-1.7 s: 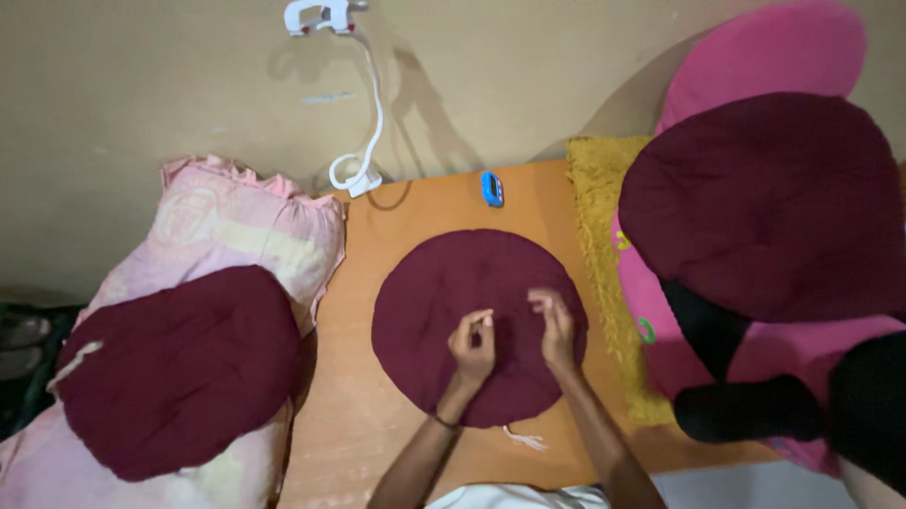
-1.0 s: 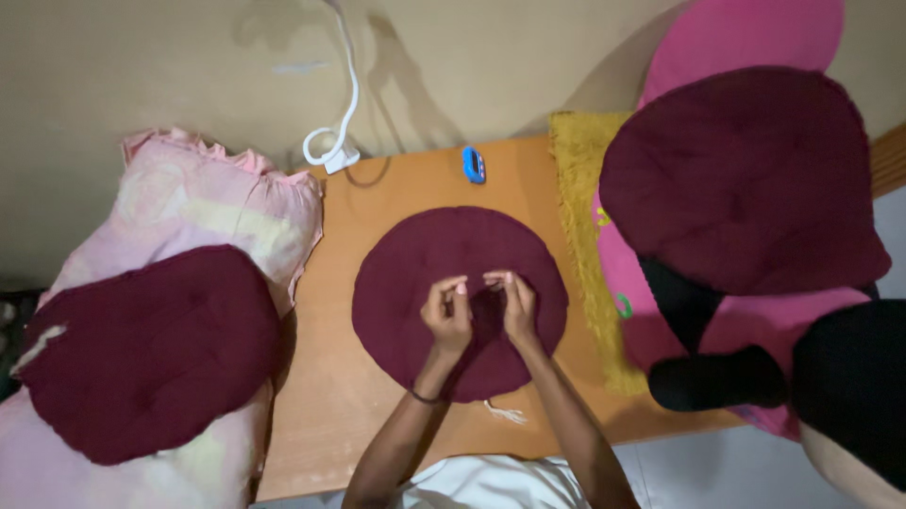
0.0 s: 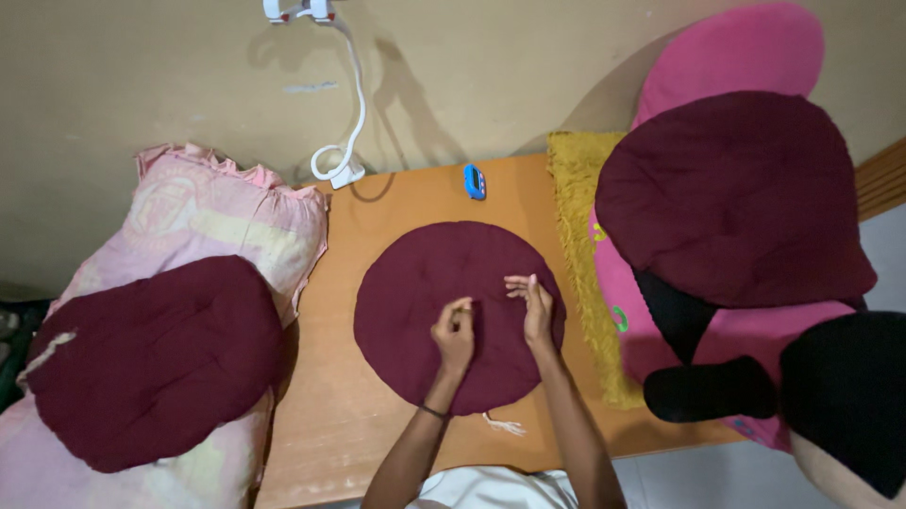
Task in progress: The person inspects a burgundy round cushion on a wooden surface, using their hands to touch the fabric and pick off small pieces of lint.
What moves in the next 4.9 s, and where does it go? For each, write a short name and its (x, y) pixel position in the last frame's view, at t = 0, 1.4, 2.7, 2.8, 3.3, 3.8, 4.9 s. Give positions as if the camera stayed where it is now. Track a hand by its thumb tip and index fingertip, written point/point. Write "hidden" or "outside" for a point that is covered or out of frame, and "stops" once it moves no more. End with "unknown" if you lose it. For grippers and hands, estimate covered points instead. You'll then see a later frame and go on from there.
left hand: (466, 305)/(469, 300) (493, 293)/(496, 286) (482, 276)/(483, 270) (484, 278)/(485, 272) (405, 258)/(408, 253) (360, 263)/(359, 259) (358, 292)/(358, 287)
right hand: (535, 277)/(510, 280) (576, 259)/(544, 254) (546, 250)/(522, 251) (552, 243)/(523, 240) (507, 243)/(494, 249) (442, 206)/(417, 214) (456, 321)/(441, 329)

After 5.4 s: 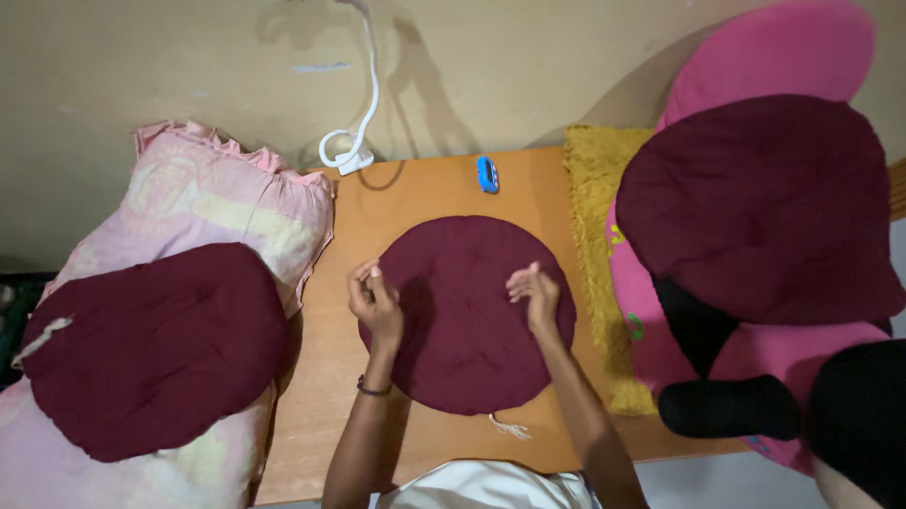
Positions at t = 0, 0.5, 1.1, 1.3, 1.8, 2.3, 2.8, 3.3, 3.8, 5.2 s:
left hand: (374, 270)/(376, 264) (397, 255)/(398, 250) (423, 268)/(426, 262) (432, 272)/(436, 265) (448, 272)/(450, 267) (451, 261)/(452, 254) (459, 269)/(461, 261) (456, 270)/(459, 263) (475, 278)/(477, 271) (479, 236)/(481, 231)
right hand: (536, 263)/(514, 278) (564, 254)/(536, 256) (554, 254)/(527, 257) (524, 260)/(507, 268) (527, 258)/(512, 263) (521, 256)/(504, 264) (552, 246)/(524, 252) (518, 260)/(507, 262) (547, 252)/(527, 253) (545, 237)/(522, 227)

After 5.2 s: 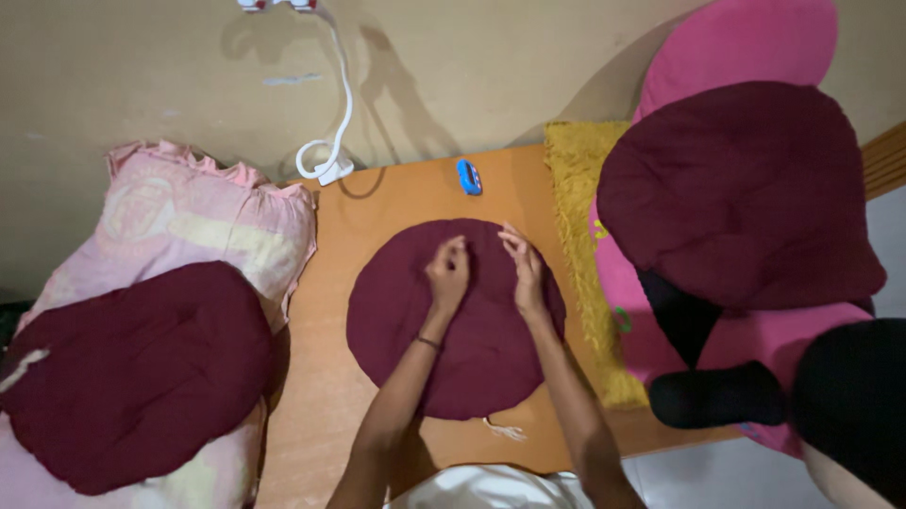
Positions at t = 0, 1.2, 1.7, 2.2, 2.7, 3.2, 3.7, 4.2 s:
left hand: (461, 248)/(462, 243) (397, 278)/(402, 273) (376, 301)/(385, 300) (335, 292)/(345, 290) (297, 308)/(314, 301) (339, 277)/(356, 274) (353, 270)/(367, 269) (378, 227)/(392, 231)
right hand: (524, 244)/(502, 236) (496, 270)/(469, 265) (486, 320)/(454, 320) (410, 345)/(377, 347) (374, 329)/(352, 317) (390, 261)/(371, 244) (412, 255)/(390, 248) (461, 222)/(437, 222)

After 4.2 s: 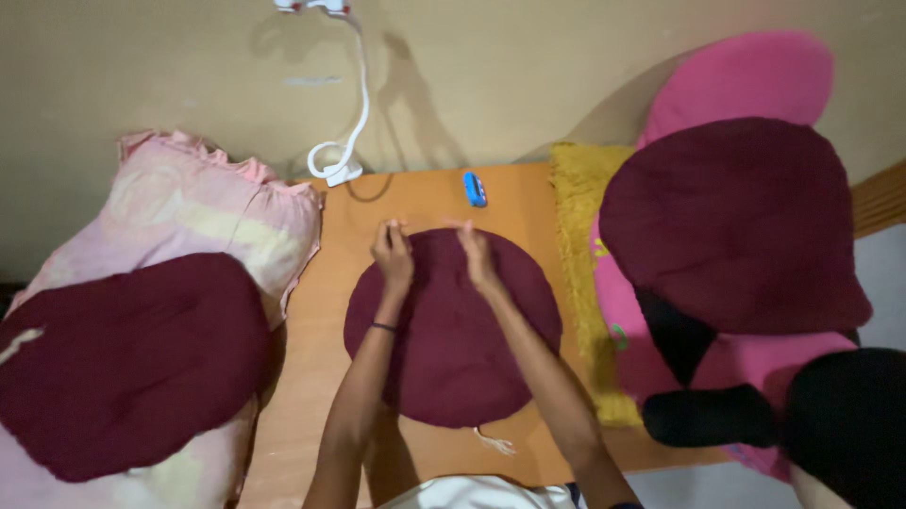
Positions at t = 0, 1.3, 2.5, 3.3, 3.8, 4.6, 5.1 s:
round burgundy cushion: (453, 327) (460, 306) (458, 304) (450, 310) stops
left hand: (391, 223)/(403, 229) (512, 304)/(521, 313) (530, 319)/(532, 328) (517, 313)/(524, 324) (538, 315)/(541, 322) (521, 295)/(532, 308) (528, 291)/(536, 301)
right hand: (471, 226)/(447, 224) (568, 286)/(541, 274) (558, 293)/(548, 280) (553, 287)/(533, 285) (584, 276)/(561, 265) (558, 276)/(539, 265) (555, 266)/(537, 254)

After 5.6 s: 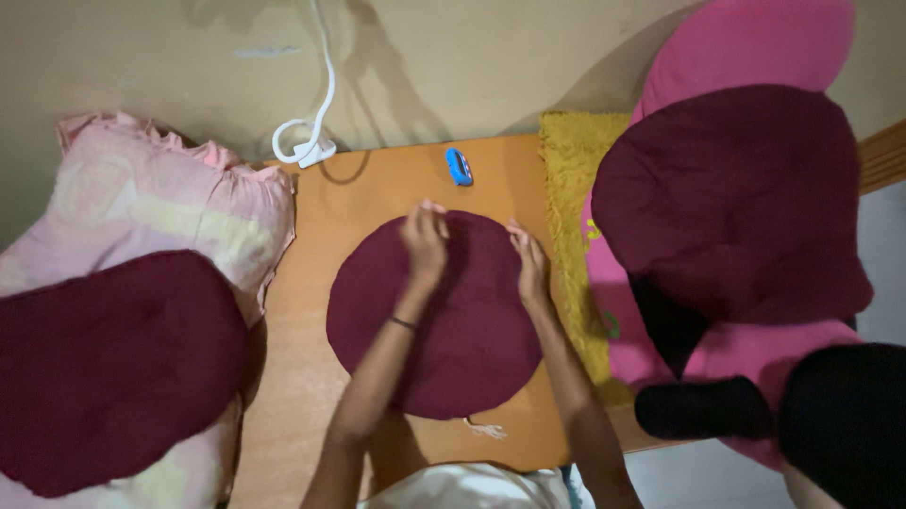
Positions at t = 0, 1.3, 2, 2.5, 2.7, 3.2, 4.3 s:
left hand: (425, 206)/(442, 218) (321, 287)/(342, 292) (407, 311)/(413, 305) (460, 316)/(451, 297) (476, 305)/(467, 291) (495, 294)/(494, 284) (513, 297)/(510, 277)
right hand: (528, 238)/(511, 227) (406, 346)/(380, 331) (453, 343)/(432, 330) (522, 324)/(491, 307) (525, 321)/(490, 300) (553, 286)/(518, 275) (575, 272)/(546, 255)

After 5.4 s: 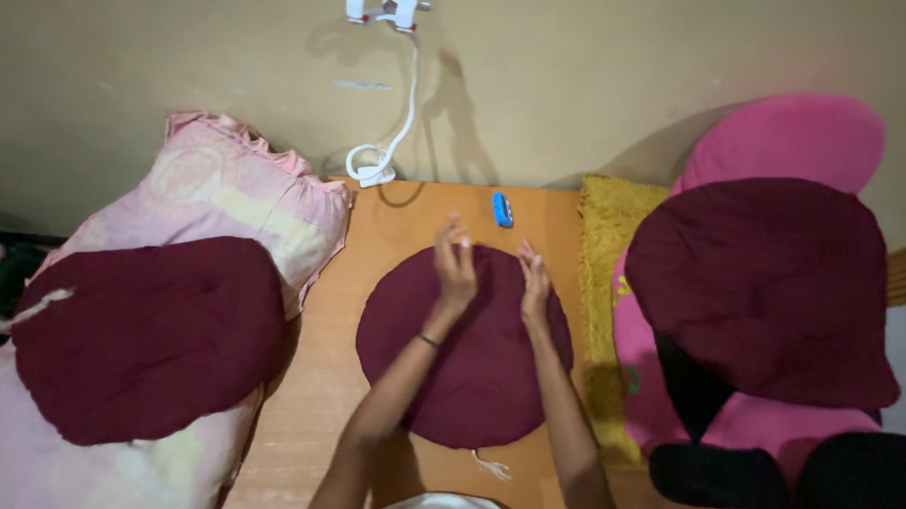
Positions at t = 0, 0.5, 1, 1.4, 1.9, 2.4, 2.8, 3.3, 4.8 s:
round burgundy cushion: (464, 345) (454, 340) (456, 340) (453, 334) (466, 344) (467, 334) (469, 336) (468, 332) (467, 325)
left hand: (465, 242)/(458, 227) (336, 257)/(344, 251) (351, 285)/(352, 278) (368, 287)/(371, 278) (398, 293)/(398, 285) (442, 303)/(442, 295) (460, 304)/(462, 296) (461, 296)/(461, 285) (529, 267)/(530, 263)
right hand: (539, 258)/(522, 248) (398, 260)/(385, 252) (405, 319)/(383, 307) (440, 339)/(418, 328) (491, 350)/(460, 337) (517, 337)/(492, 328) (515, 351)/(488, 341) (551, 329)/(526, 315) (590, 294)/(564, 285)

